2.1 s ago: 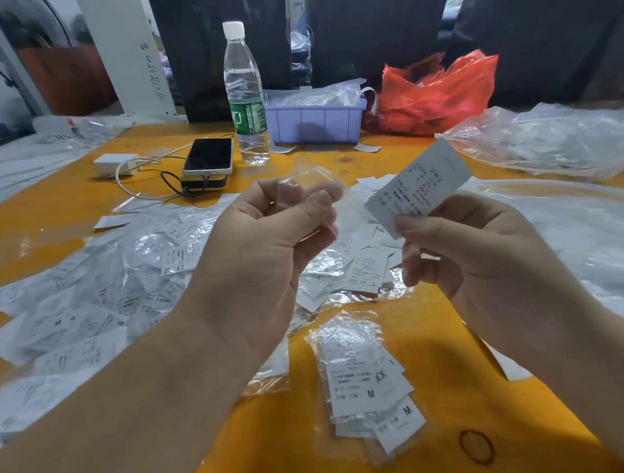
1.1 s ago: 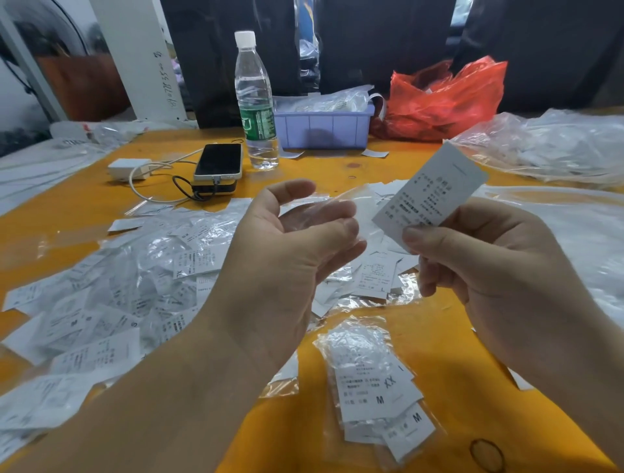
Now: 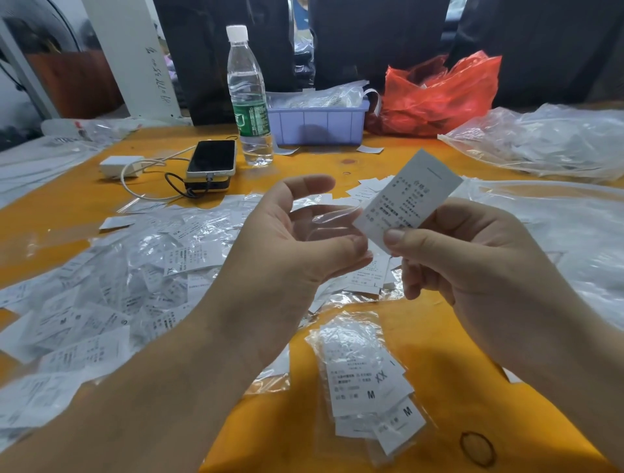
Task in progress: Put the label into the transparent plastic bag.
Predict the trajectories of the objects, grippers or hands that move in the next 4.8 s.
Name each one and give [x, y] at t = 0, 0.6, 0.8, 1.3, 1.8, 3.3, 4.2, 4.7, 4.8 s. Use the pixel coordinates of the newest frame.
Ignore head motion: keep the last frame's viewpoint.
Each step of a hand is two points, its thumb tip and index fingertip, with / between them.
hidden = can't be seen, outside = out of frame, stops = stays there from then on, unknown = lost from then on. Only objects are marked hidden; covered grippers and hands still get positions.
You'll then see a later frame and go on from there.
white printed paper label: [408, 201] [397, 208] [396, 206] [392, 211] [384, 222] [355, 241] [342, 260] [335, 264] [332, 263]
small transparent plastic bag: [333, 229] [332, 239] [334, 240] [335, 237] [337, 244] [332, 254] [338, 263] [332, 266] [330, 265]
left hand: [386, 255]/[346, 180] [370, 238]/[350, 193] [372, 240]/[351, 193] [371, 253]/[346, 189] [377, 250]/[345, 192] [367, 252]/[349, 205] [374, 257]/[351, 204] [368, 241]/[342, 194] [367, 237]/[340, 195]
right hand: [389, 240]/[371, 224] [401, 225]/[377, 225] [392, 217]/[377, 214] [399, 231]/[373, 219] [394, 245]/[362, 226] [389, 248]/[379, 263] [370, 265]/[358, 264] [368, 267]/[356, 248] [360, 282]/[351, 250]

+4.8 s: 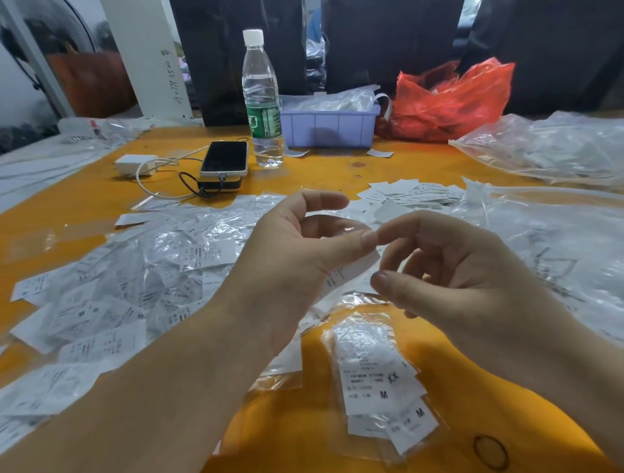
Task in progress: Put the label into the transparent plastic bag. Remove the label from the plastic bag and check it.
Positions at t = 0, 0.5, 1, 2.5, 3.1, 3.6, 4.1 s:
white printed paper label: [348, 263] [356, 270] [378, 274] hidden hidden hidden hidden
small transparent plastic bag: [345, 265] [356, 270] [379, 266] hidden hidden hidden hidden
white printed paper label: [378, 281] [378, 281] [378, 281] [378, 281] [408, 269] [420, 258] [425, 259]
left hand: [385, 238]/[356, 196] [391, 243]/[380, 217] [371, 223]/[378, 245] [378, 279]/[387, 257] [379, 279]/[388, 279] [384, 263]/[387, 266] [387, 266]/[395, 267]
right hand: [376, 283]/[368, 251] [382, 262]/[379, 264] [410, 245]/[401, 246] [480, 251]/[444, 241] [458, 264]/[446, 250] [512, 259]/[467, 239] [473, 272]/[432, 260]

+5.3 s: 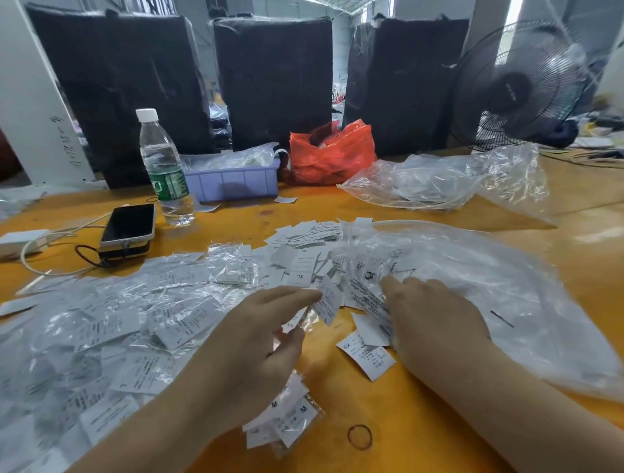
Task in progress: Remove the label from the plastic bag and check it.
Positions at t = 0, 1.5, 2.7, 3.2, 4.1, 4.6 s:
white printed paper label: [328, 299] [263, 260] [276, 237] [273, 241] [272, 253] [272, 250]
small transparent plastic bag: hidden [259, 311] [253, 274] [243, 293] [253, 308] [255, 304]
left hand: [304, 326]/[333, 290] [256, 285]/[256, 252] [260, 283]/[249, 256] [255, 276]/[252, 259] [259, 282]/[267, 287] [259, 279]/[265, 288]
right hand: [401, 311]/[383, 285] [254, 288]/[275, 214] [273, 273]/[265, 257] [291, 271]/[269, 267] [267, 286]/[261, 264] [275, 278]/[262, 266]

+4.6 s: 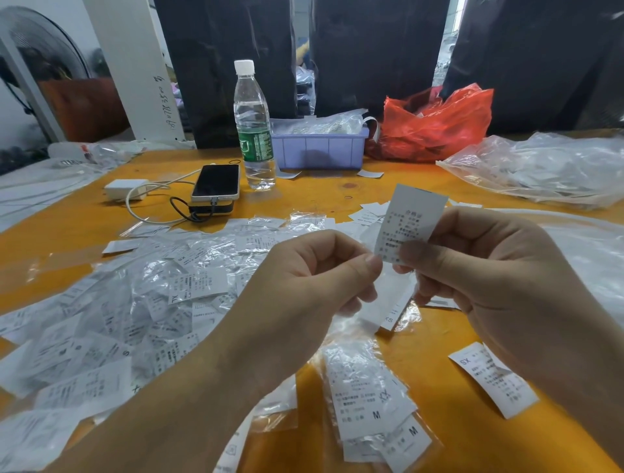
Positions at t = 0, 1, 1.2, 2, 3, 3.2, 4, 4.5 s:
white printed paper label: [409, 225] [397, 236] [394, 246] [388, 249] [386, 267] [404, 242] [411, 246] [417, 262]
small transparent plastic bag: [375, 291] [361, 297] [358, 297] [354, 286] [351, 285] [354, 258] [365, 277] [370, 275]
left hand: [384, 260]/[389, 273] [376, 265]/[385, 260] [374, 263]/[378, 257] [351, 244]/[360, 246] [371, 250]/[371, 257] [347, 239]/[353, 240] [383, 257]/[373, 242] [382, 263]/[374, 239]
right hand: [410, 263]/[390, 244] [408, 261]/[374, 247] [397, 269]/[366, 251] [409, 246]/[387, 248] [377, 277]/[372, 274] [411, 254]/[400, 258] [415, 251]/[405, 264] [423, 268]/[418, 278]

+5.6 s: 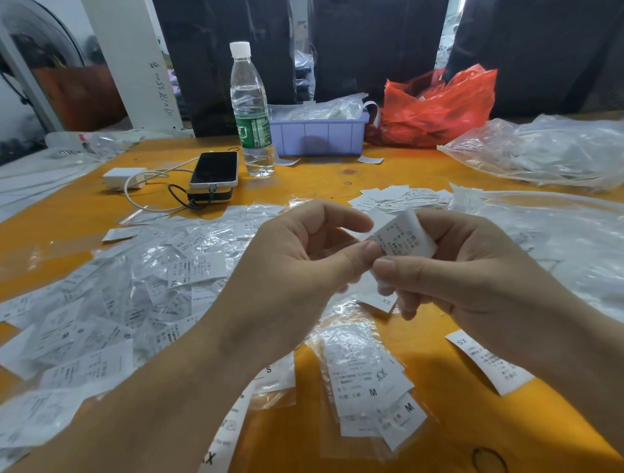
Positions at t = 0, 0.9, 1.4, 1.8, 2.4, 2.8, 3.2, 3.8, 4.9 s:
white printed paper label: [401, 244] [427, 218] [403, 248] [417, 248] [427, 235] [432, 235] [433, 232] [428, 241] [420, 248]
small transparent plastic bag: [359, 273] [362, 224] [366, 235] [374, 252] [373, 282] [376, 285] [376, 284] [371, 292] [367, 295]
left hand: [385, 248]/[380, 230] [364, 233]/[368, 256] [381, 231]/[375, 273] [382, 242]/[383, 250] [384, 247]/[386, 269] [388, 258]/[401, 276] [389, 263]/[403, 281] [392, 272]/[401, 286] [392, 267]/[397, 283]
right hand: [382, 279]/[367, 265] [402, 247]/[397, 232] [384, 274]/[369, 267] [392, 259]/[387, 266] [401, 249]/[395, 245] [407, 248]/[401, 244] [406, 244]/[401, 237] [404, 256]/[404, 252] [391, 265]/[390, 258]

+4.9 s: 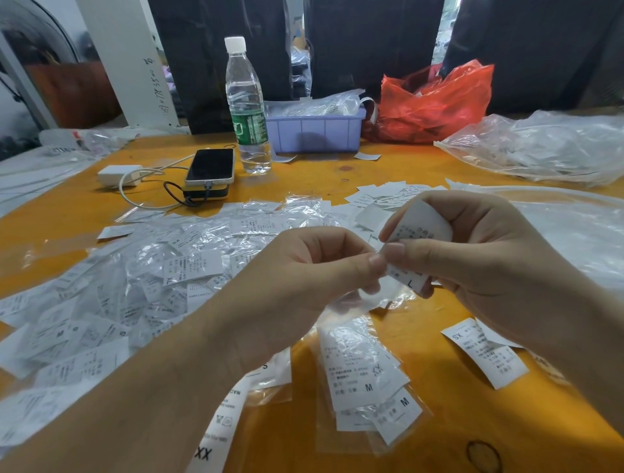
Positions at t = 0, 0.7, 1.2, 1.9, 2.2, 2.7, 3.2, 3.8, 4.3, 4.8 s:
white printed paper label: [415, 244] [406, 233] [420, 222] [420, 229] [412, 233] [394, 239] [367, 259] [353, 266] [322, 260] hidden
small transparent plastic bag: [363, 291] [365, 282] [370, 279] [366, 281] [366, 288] [359, 286] [354, 276] [346, 274] [320, 264] hidden
left hand: [388, 262]/[392, 279] [394, 272]/[389, 260] [402, 279]/[382, 265] [392, 265]/[386, 261] [391, 273]/[388, 274] [396, 278]/[385, 271] [380, 264]/[380, 264] [373, 254]/[373, 257] [335, 251]/[334, 252] [331, 260]/[323, 235]
right hand: [387, 261]/[385, 254] [389, 263]/[368, 237] [398, 256]/[401, 231] [407, 273]/[400, 244] [384, 281]/[391, 256] [380, 264]/[375, 258] [373, 251]/[382, 251] [381, 248]/[374, 241] [384, 245]/[381, 233] [363, 293]/[390, 287]

